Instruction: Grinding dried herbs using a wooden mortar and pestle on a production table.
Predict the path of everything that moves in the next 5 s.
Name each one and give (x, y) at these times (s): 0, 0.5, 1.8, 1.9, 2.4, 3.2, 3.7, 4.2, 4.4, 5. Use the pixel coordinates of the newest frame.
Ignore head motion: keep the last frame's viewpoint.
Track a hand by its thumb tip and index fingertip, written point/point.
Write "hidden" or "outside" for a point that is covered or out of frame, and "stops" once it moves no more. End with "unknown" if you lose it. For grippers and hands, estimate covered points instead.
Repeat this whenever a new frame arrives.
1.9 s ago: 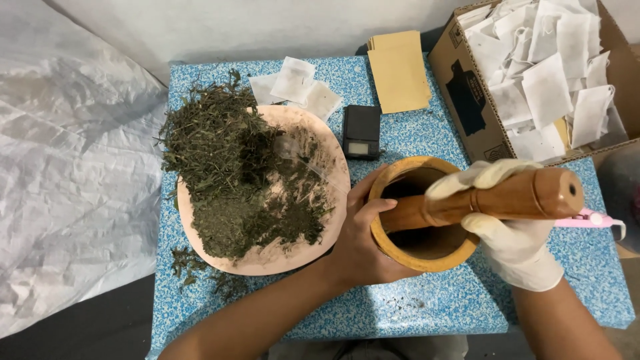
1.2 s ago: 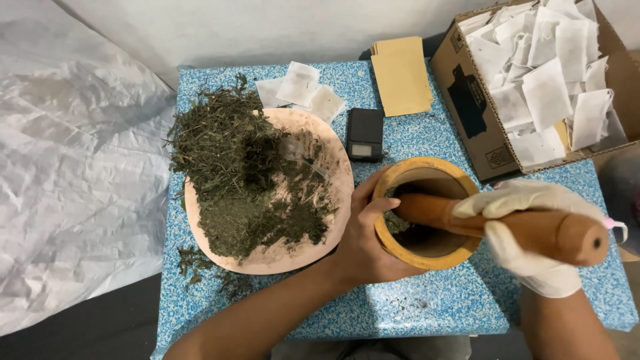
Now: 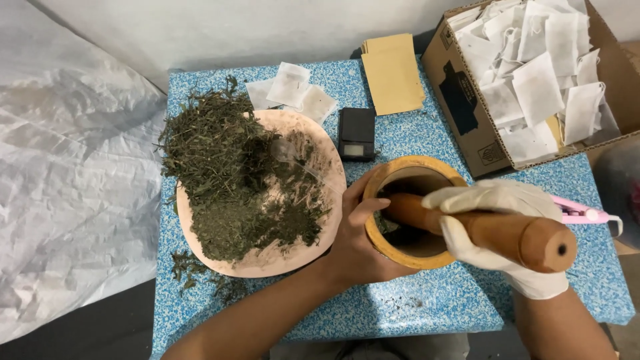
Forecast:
wooden pestle: (475, 228) (457, 215) (482, 229) (478, 228) (473, 229) (482, 208) (471, 218) (473, 211) (473, 213) (475, 221)
left hand: (430, 260)/(388, 205) (435, 253)/(385, 193) (432, 266)/(380, 180) (437, 264)/(383, 179) (433, 263)/(387, 186) (427, 265)/(389, 188) (436, 267)/(389, 198) stops
right hand: (433, 220)/(437, 208) (418, 234)/(420, 211) (445, 241)/(448, 224) (442, 250)/(441, 219) (443, 216)/(442, 203) (445, 217)/(432, 205) (433, 239)/(424, 208) (436, 210)/(427, 213) (430, 202)/(424, 205) (430, 219)/(432, 216)

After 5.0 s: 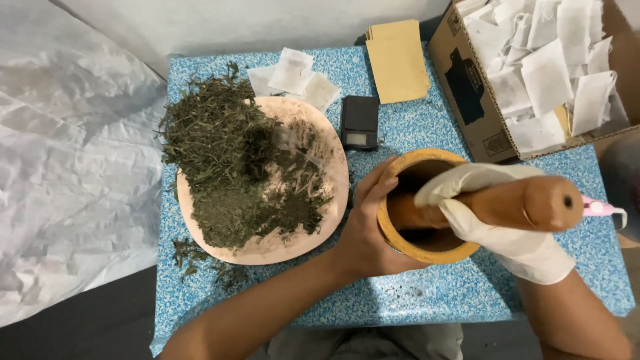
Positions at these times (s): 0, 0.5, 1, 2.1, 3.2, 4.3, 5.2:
wooden pestle: (480, 208) (485, 223) (472, 229) (482, 199) (500, 194) (487, 216) (483, 203)
wooden mortar: (432, 206) (432, 204) (431, 203) (427, 195) (424, 188) stops
left hand: (438, 257)/(396, 183) (439, 255)/(397, 182) (440, 256)/(395, 182) (433, 244)/(391, 159) (442, 232)/(388, 175) (438, 237)/(392, 170) (437, 235)/(391, 170)
right hand: (434, 207)/(436, 203) (437, 208)/(434, 219) (438, 197)/(434, 209) (435, 204)/(442, 200) (452, 182)/(461, 185) (445, 201)/(449, 190) (451, 176)/(457, 180)

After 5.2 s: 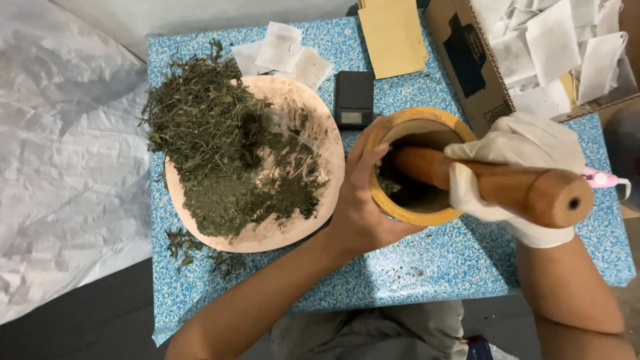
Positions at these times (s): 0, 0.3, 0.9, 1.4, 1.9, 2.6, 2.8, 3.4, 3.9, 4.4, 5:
wooden pestle: (485, 181) (476, 174) (483, 192) (478, 188) (485, 171) (488, 197) (475, 183) (457, 186) (457, 176) (451, 114) (441, 116)
wooden mortar: (422, 166) (420, 167) (422, 166) (421, 169) (420, 166) (423, 167) (421, 166) (425, 161) (423, 161) (417, 111) (414, 111)
left hand: (437, 216)/(388, 150) (439, 214)/(386, 150) (436, 218)/(386, 151) (439, 217)/(384, 151) (435, 217)/(386, 152) (436, 217)/(388, 149) (439, 215)/(388, 149) (444, 212)/(387, 141) (439, 218)/(380, 141) (440, 158)/(368, 95) (438, 154)/(347, 90)
right hand: (451, 153)/(457, 158) (427, 166)/(428, 160) (445, 167)/(449, 167) (443, 168)/(444, 169) (457, 156)/(452, 143) (450, 175)/(452, 173) (435, 172)/(437, 148) (437, 194)/(429, 167) (425, 166)/(422, 147) (425, 91)/(438, 105) (423, 112)/(441, 109)

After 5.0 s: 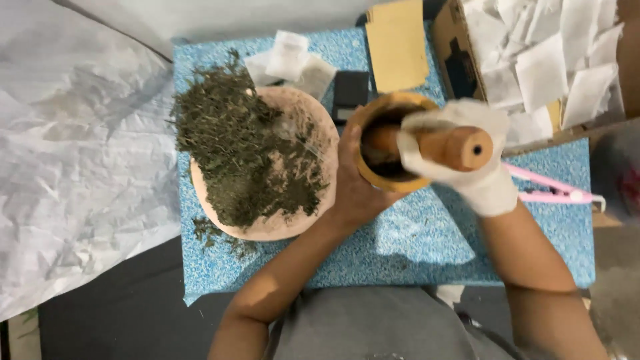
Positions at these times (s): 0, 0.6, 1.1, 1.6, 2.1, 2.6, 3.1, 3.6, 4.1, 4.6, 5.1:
wooden pestle: (425, 143) (435, 163) (429, 143) (426, 137) (429, 152) (425, 163) (419, 172) (421, 165) (433, 171) (427, 164) (423, 158)
left hand: (419, 176)/(343, 124) (420, 180)/(360, 131) (420, 178)/(359, 133) (419, 173)/(349, 126) (420, 181)/(360, 131) (419, 179)/(359, 131) (417, 182)/(360, 130) (419, 183)/(360, 134) (419, 182)/(359, 131) (420, 181)/(360, 134) (421, 179)/(366, 127)
right hand: (410, 138)/(425, 137) (408, 147)/(416, 145) (405, 137)/(411, 133) (399, 151)/(415, 125) (407, 172)/(410, 136) (404, 169)/(413, 142) (395, 181)/(402, 144) (416, 167)/(418, 159) (413, 175)/(412, 151) (418, 166)/(409, 142) (408, 160)/(402, 142)

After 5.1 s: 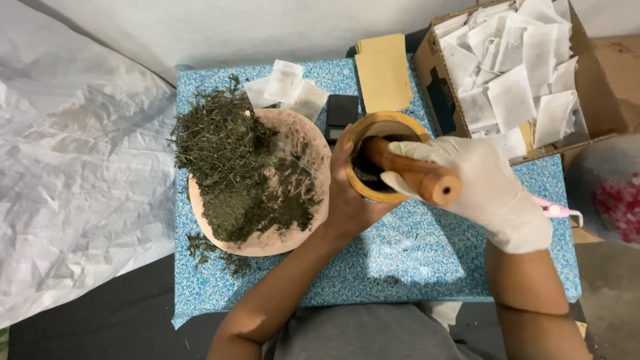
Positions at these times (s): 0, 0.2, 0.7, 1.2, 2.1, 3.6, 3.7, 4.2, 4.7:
wooden pestle: (410, 169) (408, 171) (410, 170) (411, 170) (413, 155) (419, 158) (424, 164) (420, 179) (423, 176)
left hand: (410, 190)/(357, 140) (408, 190)/(351, 145) (407, 191)/(349, 147) (407, 191)/(349, 145) (407, 188)/(348, 147) (410, 192)/(352, 147) (411, 191)/(356, 145) (414, 191)/(355, 146) (414, 191)/(364, 156)
right hand: (396, 170)/(390, 154) (396, 176)/(398, 161) (403, 177)/(407, 162) (396, 181)/(397, 152) (393, 172)/(399, 147) (387, 165)/(400, 127) (407, 171)/(417, 99) (497, 175)/(474, 206) (327, 196)/(342, 187)

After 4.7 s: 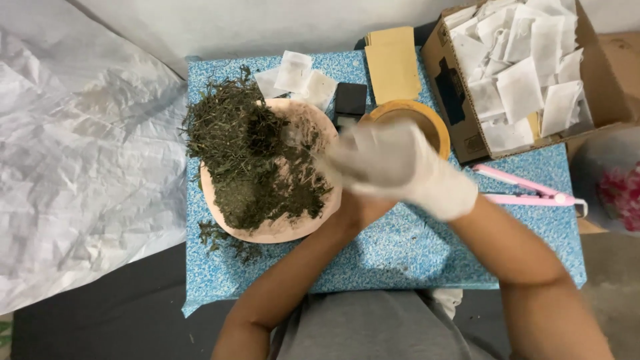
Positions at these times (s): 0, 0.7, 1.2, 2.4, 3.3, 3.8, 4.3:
wooden pestle: (433, 159) (436, 156) hidden hidden (434, 164) (435, 151) (437, 139)
left hand: (422, 177)/(374, 144) (424, 181)/(364, 121) (401, 172)/(365, 126) (403, 172)/(363, 123) (418, 184)/(374, 134) (402, 183)/(364, 133) (425, 179)/(352, 119)
right hand: (344, 175)/(355, 170) (509, 130)/(481, 159) (326, 173)/(349, 171) (337, 190)/(357, 184) (516, 168)/(490, 179) (315, 159)/(359, 168) (493, 96)/(477, 111)

